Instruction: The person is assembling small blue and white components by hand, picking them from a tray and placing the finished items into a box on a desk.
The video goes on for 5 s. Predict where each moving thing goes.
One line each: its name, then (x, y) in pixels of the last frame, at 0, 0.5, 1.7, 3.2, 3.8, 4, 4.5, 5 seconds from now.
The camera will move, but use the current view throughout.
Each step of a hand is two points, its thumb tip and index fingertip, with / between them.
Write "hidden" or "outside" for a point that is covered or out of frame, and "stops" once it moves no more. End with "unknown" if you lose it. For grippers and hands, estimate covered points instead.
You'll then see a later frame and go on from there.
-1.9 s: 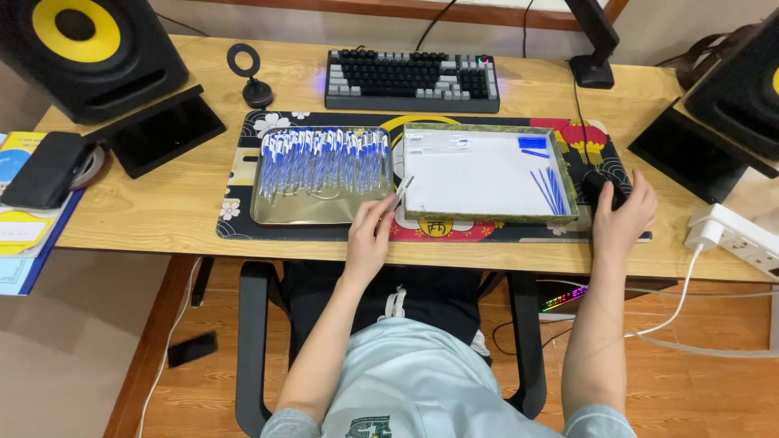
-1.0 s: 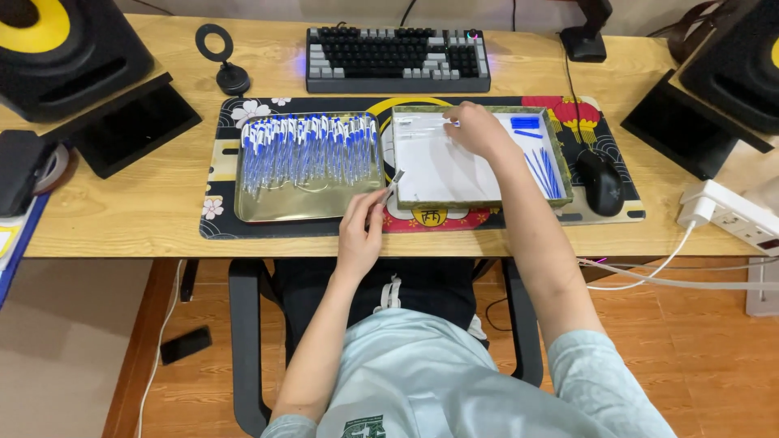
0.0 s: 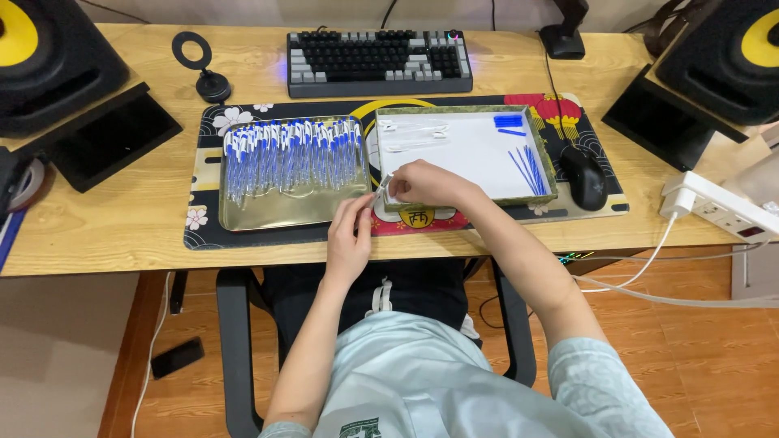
tiny metal spring: (391, 178) (391, 181) (414, 176) hidden hidden hidden hidden hidden
black computer mouse: (583, 178) (583, 178) (583, 178) (575, 164) (562, 163) (560, 163) (567, 174) (567, 174)
left hand: (366, 209)/(373, 195) (360, 209)/(373, 194) (385, 197)/(393, 182) (366, 203)/(368, 183) (368, 205)/(371, 184) (369, 206)/(370, 184) (369, 205)/(370, 184) (372, 200)/(373, 181)
right hand: (398, 201)/(393, 197) (397, 183)/(389, 177) (422, 167)/(418, 159) (584, 158)/(600, 149) (546, 172)/(553, 150) (545, 173)/(553, 150) (522, 250)/(497, 254) outside/(583, 406)

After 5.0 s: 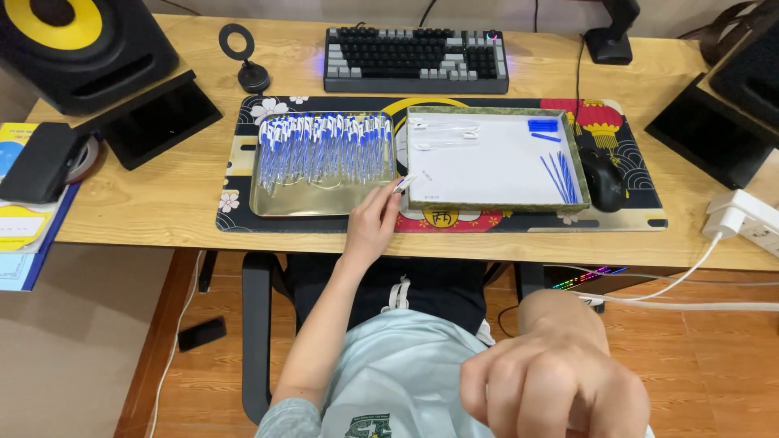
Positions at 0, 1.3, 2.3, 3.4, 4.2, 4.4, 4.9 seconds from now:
clear pen barrel with white clip: (399, 187) (422, 138) (417, 181) (396, 181) (424, 201) stops
thin blue ink refill: hidden (552, 172) (460, 188) (447, 196) (475, 171) (489, 168) (478, 178)
left hand: (397, 198)/(400, 179) (422, 132)/(428, 125) (439, 197)/(436, 179) (417, 186)/(412, 192) (437, 206)/(441, 193) stops
right hand: outside/(599, 426) (558, 181)/(566, 181) (466, 193)/(459, 187) (460, 206)/(452, 197) (451, 189)/(451, 179) (460, 184)/(463, 174) (451, 194)/(449, 185)

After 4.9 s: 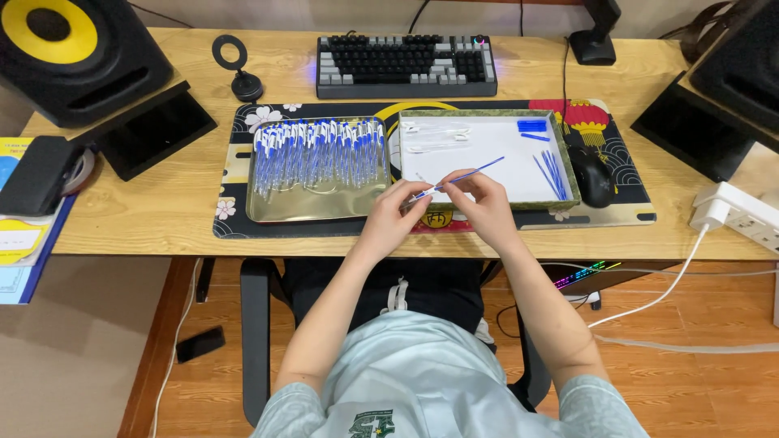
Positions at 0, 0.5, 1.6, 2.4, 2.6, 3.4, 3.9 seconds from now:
clear pen barrel with white clip: (419, 196) (389, 201) (383, 223) (379, 149) (374, 131) (397, 190) (410, 174)
left hand: (430, 200)/(433, 188) (398, 199)/(402, 189) (391, 198)/(399, 182) (363, 128)/(350, 113) (352, 109)/(338, 95) (403, 168)/(407, 150) (418, 173)/(427, 154)
right hand: (445, 189)/(442, 180) (590, 151)/(587, 151) (587, 177)/(605, 156) (540, 147)/(536, 145) (519, 144)/(518, 134) (529, 131)/(531, 125) (512, 123)/(515, 111)

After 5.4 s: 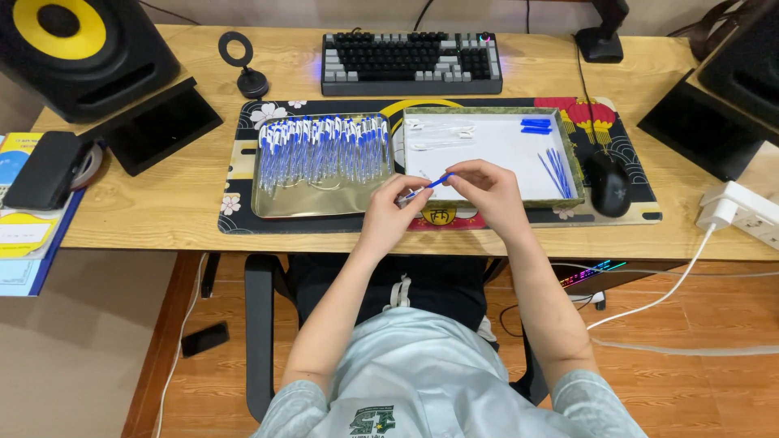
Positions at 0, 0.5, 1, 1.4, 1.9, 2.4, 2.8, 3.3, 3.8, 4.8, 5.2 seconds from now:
clear pen barrel with white clip: (408, 197) (410, 196) (419, 193) (413, 187) (411, 186) (407, 187) (412, 193) (402, 184) (341, 128) hidden hidden
clear pen barrel with white clip: (442, 146) (442, 146) (442, 146) (442, 146) (442, 146) (442, 146) (442, 146) (442, 146) (442, 146) (455, 144) (404, 116)
blue pen clicker: (438, 181) (444, 183) (433, 192) (432, 179) (431, 180) (431, 179) (434, 187) (426, 174) (343, 109) hidden hidden
left hand: (430, 193)/(432, 183) (424, 200)/(429, 177) (421, 196)/(430, 189) (414, 191)/(422, 180) (411, 193)/(418, 180) (407, 193)/(413, 182) (408, 195)/(414, 188) (405, 188)/(406, 177) (349, 130)/(341, 122) (433, 143)/(429, 137) (385, 140)/(377, 134)
right hand: (446, 181)/(446, 170) (447, 185)/(445, 176) (442, 197)/(437, 180) (454, 203)/(449, 178) (445, 208)/(439, 180) (438, 213)/(433, 182) (450, 204)/(437, 185) (461, 198)/(447, 189) (456, 198)/(440, 193) (449, 203)/(436, 197) (438, 164)/(434, 157)

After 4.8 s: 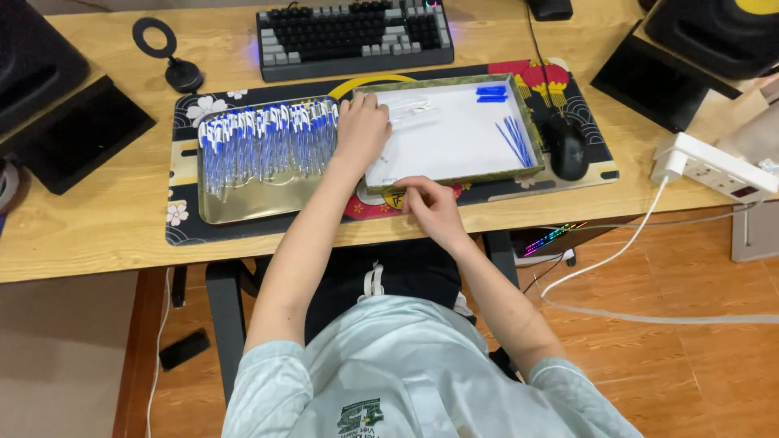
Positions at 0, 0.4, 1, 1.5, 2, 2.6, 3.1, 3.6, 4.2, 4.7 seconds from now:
clear pen barrel with white clip: (408, 127) (342, 107) (345, 169) (362, 184) (364, 189) (359, 191) (364, 189) (368, 189) stops
tiny metal spring: (385, 159) (385, 159) (388, 158) (402, 161) (387, 173) hidden hidden hidden hidden hidden
left hand: (388, 126)/(382, 120) (330, 132)/(321, 127) (361, 172)/(355, 159) (377, 183)/(376, 170) (376, 187)/(376, 173) (379, 188)/(379, 175) (383, 188)/(384, 175) stops
right hand: (409, 190)/(394, 186) (392, 150)/(388, 142) (389, 161)/(392, 157) (404, 164)/(398, 157) (390, 175)/(387, 167) (494, 143)/(506, 139) (510, 141)/(520, 138) (508, 142)/(516, 143) (500, 138)/(515, 138) (501, 140)/(513, 139)

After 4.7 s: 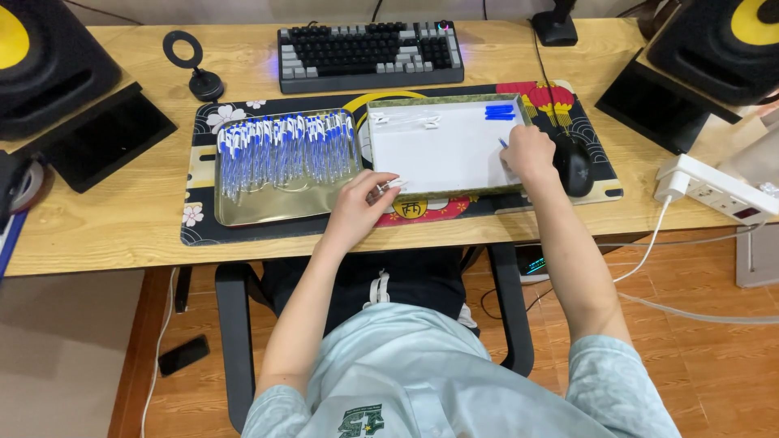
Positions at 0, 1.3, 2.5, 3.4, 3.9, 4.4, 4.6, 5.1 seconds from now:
clear pen barrel with white clip: (383, 187) (383, 193) (394, 213) (383, 227) (385, 227) (390, 227) stops
thin blue ink refill: (505, 147) (484, 150) (456, 196) (433, 209) (437, 210) hidden hidden hidden
left hand: (395, 194)/(397, 179) (394, 199)/(395, 188) (406, 217)/(414, 203) (400, 223)/(402, 216) (403, 227)/(405, 217) (408, 227)/(410, 216) stops
right hand: (506, 155)/(518, 154) (466, 160)/(460, 154) (452, 198)/(453, 190) (435, 210)/(436, 204) (435, 212)/(435, 203) (475, 138)/(468, 134) (471, 126)/(471, 120) (486, 123)/(485, 112)

